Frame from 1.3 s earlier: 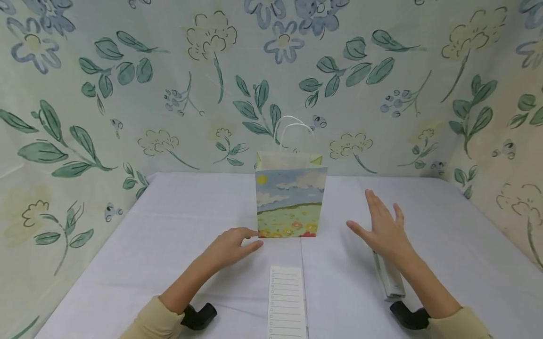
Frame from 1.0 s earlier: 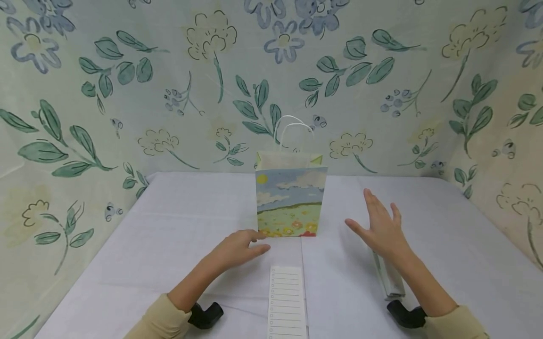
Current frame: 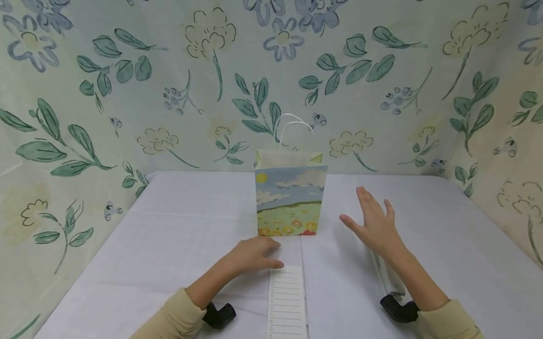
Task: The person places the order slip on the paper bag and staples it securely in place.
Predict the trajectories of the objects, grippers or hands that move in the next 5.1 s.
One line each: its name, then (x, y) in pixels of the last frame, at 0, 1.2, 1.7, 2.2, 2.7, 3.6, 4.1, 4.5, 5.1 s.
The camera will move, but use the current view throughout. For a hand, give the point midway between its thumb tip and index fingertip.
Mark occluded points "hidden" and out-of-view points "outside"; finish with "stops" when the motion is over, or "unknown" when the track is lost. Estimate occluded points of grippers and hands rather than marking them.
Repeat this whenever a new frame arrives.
white lined order slip: (287, 304) (287, 304) (288, 304) (288, 302) (289, 287) (286, 260) (287, 244) (287, 228) (286, 213)
left hand: (286, 258) (293, 274) (294, 278) (293, 277) (294, 262) (292, 237) (291, 223) (290, 212) (290, 200)

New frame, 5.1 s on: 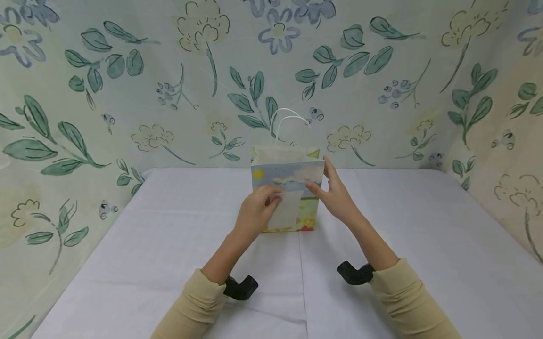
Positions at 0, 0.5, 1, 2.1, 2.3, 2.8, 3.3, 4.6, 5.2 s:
white lined order slip: (283, 210) (282, 205) (283, 201) (284, 193) (284, 191) (283, 191) (282, 189) stops
left hand: (287, 197) (285, 192) (286, 185) (283, 174) (283, 173) (284, 173) (283, 173) (282, 171) (280, 168)

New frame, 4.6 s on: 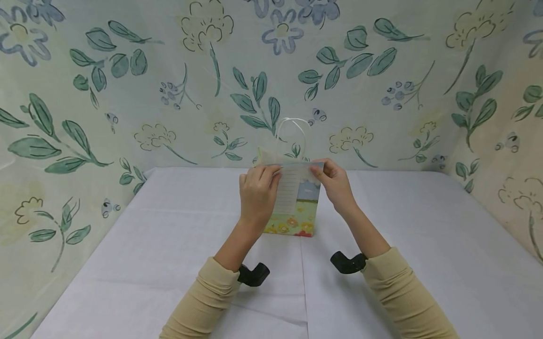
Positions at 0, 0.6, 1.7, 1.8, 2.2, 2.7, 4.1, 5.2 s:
left hand: (285, 171) (283, 168) (271, 158) (270, 158) (272, 156) (272, 156) (277, 166) (278, 158)
right hand: (314, 166) (314, 167) (314, 167) (314, 167) (315, 167) (314, 168) (303, 164) (302, 165)

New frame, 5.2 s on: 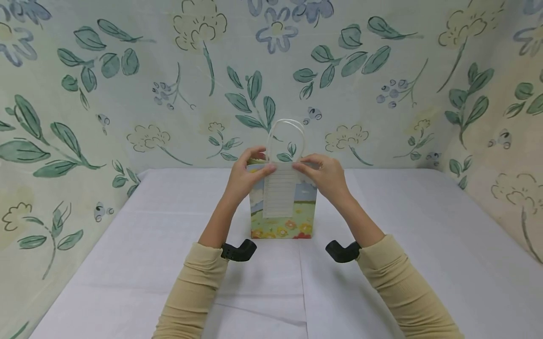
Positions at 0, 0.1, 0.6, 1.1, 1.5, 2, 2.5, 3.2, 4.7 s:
right hand: (298, 165) (298, 165) (298, 166) (298, 165) (299, 165) (306, 165) (316, 165) (329, 170) (356, 195)

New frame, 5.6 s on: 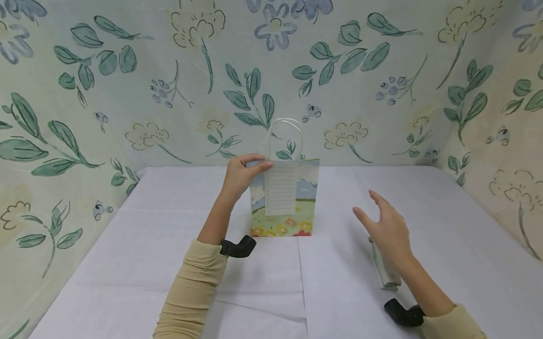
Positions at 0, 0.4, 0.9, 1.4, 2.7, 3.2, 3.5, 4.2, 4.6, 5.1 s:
white stapler: (384, 262) (384, 262) (384, 262) (384, 262) (384, 259) (375, 247) (369, 243) (364, 220) (357, 209) (353, 202)
right hand: (368, 201) (375, 205) (381, 215) (384, 231) (387, 256) (382, 243) (374, 237) (368, 215) (360, 203) (356, 197)

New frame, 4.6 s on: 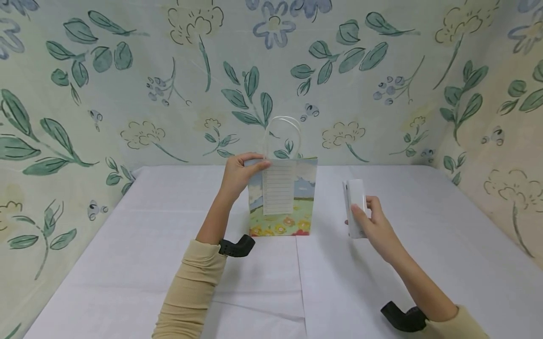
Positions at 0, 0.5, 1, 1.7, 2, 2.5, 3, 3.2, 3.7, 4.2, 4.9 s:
white stapler: (356, 208) (352, 201) (353, 184) (345, 168) (348, 166) (353, 161) (359, 157) (360, 158) (354, 158) (352, 150) (343, 141)
right hand: (359, 202) (354, 196) (357, 182) (355, 173) (362, 167) (367, 160) (373, 151) (376, 148) (369, 140) (351, 132) (344, 125)

